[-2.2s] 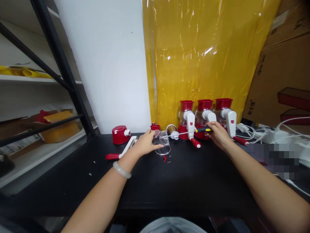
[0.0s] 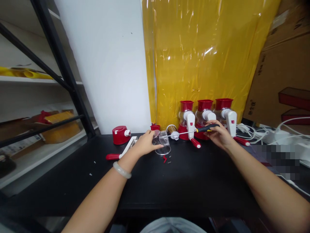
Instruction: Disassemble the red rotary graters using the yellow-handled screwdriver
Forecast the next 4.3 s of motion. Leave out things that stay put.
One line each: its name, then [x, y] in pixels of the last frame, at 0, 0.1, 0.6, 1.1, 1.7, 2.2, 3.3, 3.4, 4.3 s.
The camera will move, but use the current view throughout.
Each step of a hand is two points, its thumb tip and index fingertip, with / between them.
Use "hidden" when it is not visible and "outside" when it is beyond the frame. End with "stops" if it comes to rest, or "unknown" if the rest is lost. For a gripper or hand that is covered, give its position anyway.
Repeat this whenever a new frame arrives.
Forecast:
right hand: [209, 128]/[210, 123] [210, 128]/[210, 123] [207, 127]/[209, 121] [208, 126]/[208, 121] [204, 126]/[207, 122] [205, 131]/[208, 121] [205, 123]/[209, 123] [206, 124]/[209, 123] [208, 122]/[209, 123]

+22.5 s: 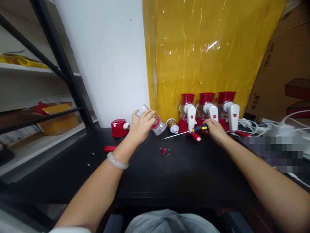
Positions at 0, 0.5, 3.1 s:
yellow and black screwdriver: [193, 130] [193, 129] [196, 123]
clear plastic grater body: [153, 121] [149, 114] [156, 129]
left hand: [149, 125]/[157, 125] [147, 116]/[154, 119] [158, 135]/[151, 131]
right hand: [205, 122]/[204, 124] [206, 121]/[204, 123] [209, 116]/[209, 118]

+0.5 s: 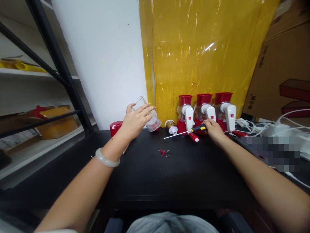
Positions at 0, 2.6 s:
yellow and black screwdriver: [192, 130] [194, 124]
clear plastic grater body: [148, 115] [155, 130]
left hand: [145, 117]/[153, 120] [157, 136]/[150, 132]
right hand: [204, 122]/[202, 124] [207, 116]/[207, 119]

